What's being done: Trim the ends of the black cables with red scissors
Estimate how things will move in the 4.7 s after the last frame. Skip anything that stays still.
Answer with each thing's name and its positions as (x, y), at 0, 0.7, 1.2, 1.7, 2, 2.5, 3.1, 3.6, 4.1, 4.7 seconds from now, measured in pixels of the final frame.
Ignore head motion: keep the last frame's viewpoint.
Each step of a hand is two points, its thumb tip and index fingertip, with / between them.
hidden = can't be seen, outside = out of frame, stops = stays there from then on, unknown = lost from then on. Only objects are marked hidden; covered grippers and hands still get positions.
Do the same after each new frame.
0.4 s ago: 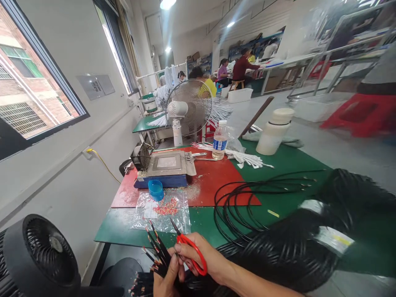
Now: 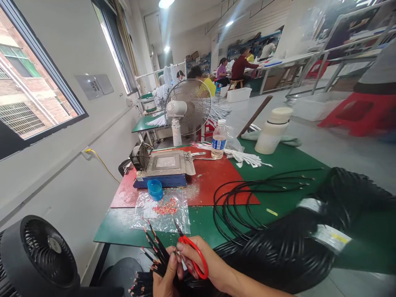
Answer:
red-handled scissors: (188, 246) (188, 246) (188, 249) (188, 248) (187, 245) (180, 273) (182, 273) (170, 189) (161, 185) (159, 184)
bunch of black cables: (163, 259) (162, 258) (161, 258) (161, 260) (162, 259) (155, 266) (156, 266) (146, 280) hidden hidden
single black cable: hidden hidden hidden hidden hidden hidden hidden (189, 230) (185, 219) (184, 218)
left hand: (174, 253)/(179, 263) (174, 254)/(178, 257) (173, 253)/(175, 252) (174, 256)/(177, 257) (175, 255)/(177, 255) (167, 254)/(170, 253) (160, 252)/(166, 263) (150, 270)/(157, 270) unknown
right hand: (178, 243)/(183, 267) (176, 244)/(182, 268) (175, 251)/(182, 269) (177, 243)/(186, 269) (176, 243)/(184, 262) (177, 271)/(175, 270) (179, 272)/(176, 271) (163, 191)/(165, 193) (159, 183)/(162, 187) (159, 183)/(162, 187)

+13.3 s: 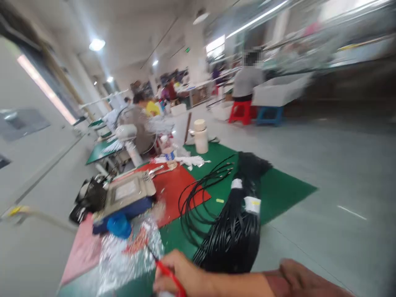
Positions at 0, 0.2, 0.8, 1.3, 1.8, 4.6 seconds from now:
red-handled scissors: (165, 271) outside outside (164, 279) (157, 289) (157, 293)
right hand: (155, 294)/(161, 292) outside outside (150, 293)/outside outside outside

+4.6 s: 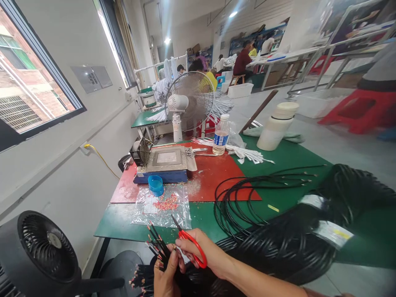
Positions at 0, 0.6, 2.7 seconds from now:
red-handled scissors: (188, 240) (188, 240) (157, 180)
right hand: (176, 238)/(184, 257) (176, 240)/(181, 257) (156, 180)/(160, 182)

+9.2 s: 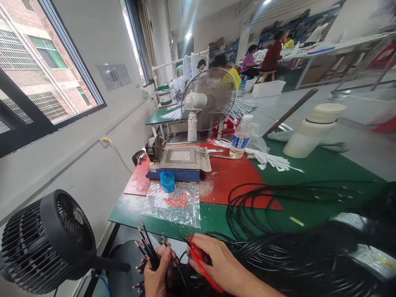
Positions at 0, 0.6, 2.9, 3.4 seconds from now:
red-handled scissors: (199, 257) (200, 270) outside (333, 178)
single black cable: (178, 268) (181, 256) (283, 215) (269, 213)
right hand: (194, 258)/(194, 258) (190, 278)/(195, 285) (393, 165)/(378, 175) (335, 175)/(342, 178)

